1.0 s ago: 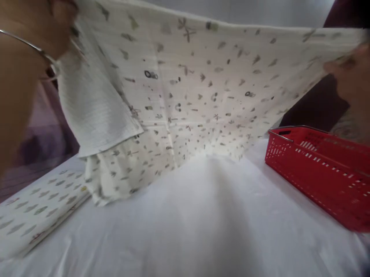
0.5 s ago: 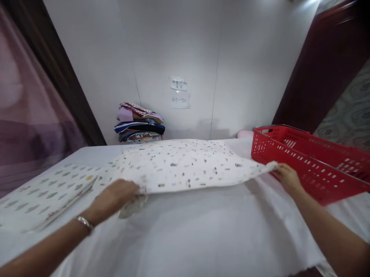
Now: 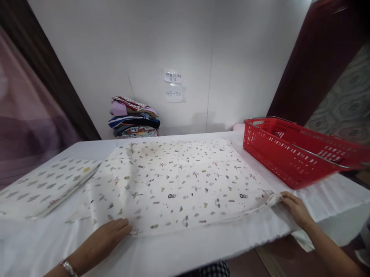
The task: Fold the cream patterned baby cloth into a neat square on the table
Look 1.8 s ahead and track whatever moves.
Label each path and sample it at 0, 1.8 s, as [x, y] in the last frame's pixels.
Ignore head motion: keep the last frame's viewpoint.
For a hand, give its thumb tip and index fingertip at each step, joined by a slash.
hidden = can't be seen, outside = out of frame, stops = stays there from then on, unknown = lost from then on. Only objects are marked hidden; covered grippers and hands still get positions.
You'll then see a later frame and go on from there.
cream patterned baby cloth: [179, 178] [177, 126]
right hand: [280, 198]/[278, 199] [258, 116]/[257, 115]

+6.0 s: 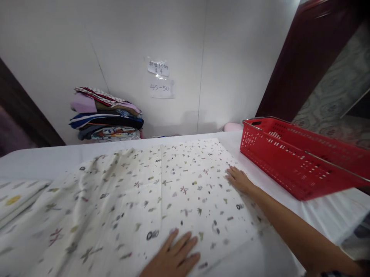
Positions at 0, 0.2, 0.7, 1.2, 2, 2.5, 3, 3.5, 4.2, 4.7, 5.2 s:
cream patterned baby cloth: [150, 196] [150, 196] [150, 196] [169, 200] [175, 192] [188, 193] [193, 194] [191, 194] [191, 192] [193, 194] [193, 195]
right hand: [227, 176]/[227, 170] [253, 210]/[250, 197] [246, 241]/[239, 217] [220, 251]/[214, 228] outside outside outside outside/[167, 268] [175, 272]/[173, 266] outside outside

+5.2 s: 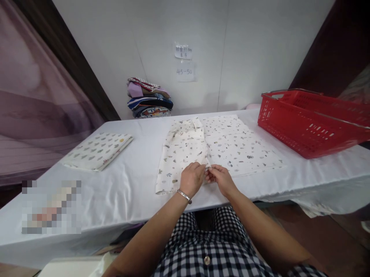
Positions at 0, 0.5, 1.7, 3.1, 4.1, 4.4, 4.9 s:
cream patterned baby cloth: [213, 146] [212, 146] [226, 142] [223, 141] [210, 144] stops
left hand: [204, 169]/[206, 169] [197, 181]/[199, 170] [190, 172]/[194, 165] [199, 175]/[202, 173] [162, 170]/[164, 167] [160, 169]/[161, 167] [161, 162]/[164, 159]
right hand: [208, 168]/[207, 171] [208, 162]/[209, 167] [257, 112]/[257, 113] [282, 162]/[284, 165] [255, 172]/[256, 171] [256, 177]/[251, 175] [251, 167]/[246, 166]

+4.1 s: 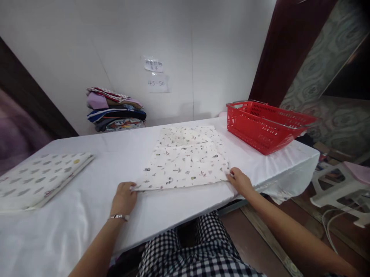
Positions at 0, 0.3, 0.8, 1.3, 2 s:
left hand: [134, 190]/[136, 186] [131, 189]/[133, 187] [131, 181]/[136, 177] [173, 171]/[173, 162] [173, 171]/[173, 162]
right hand: [229, 175]/[230, 173] [230, 180]/[226, 178] [225, 171]/[221, 171] [199, 136]/[202, 137] [186, 134]/[186, 136]

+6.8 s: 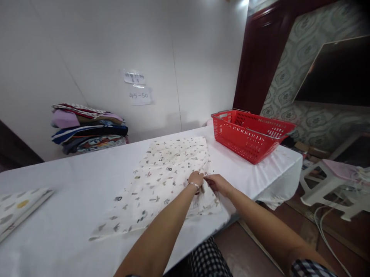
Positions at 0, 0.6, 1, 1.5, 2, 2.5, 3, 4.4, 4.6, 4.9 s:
left hand: [203, 173]/[202, 177] [200, 173]/[199, 179] [204, 175]/[202, 181] [206, 172]/[205, 181] [150, 170]/[145, 169] [145, 164]/[140, 164] [140, 162]/[139, 165] [140, 162]/[138, 165] [140, 162]/[138, 165] [143, 158]/[139, 162]
right hand: [206, 177]/[206, 180] [204, 159]/[203, 162] [208, 163]/[207, 162] [207, 160]/[206, 163] [207, 161]/[207, 163] [207, 160]/[205, 158] [208, 158]/[205, 159] unknown

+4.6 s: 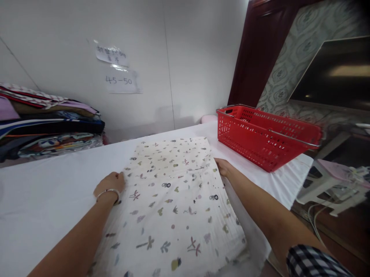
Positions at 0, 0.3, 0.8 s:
left hand: [121, 174]/[119, 178] [127, 169]/[121, 174] [133, 163]/[125, 168]

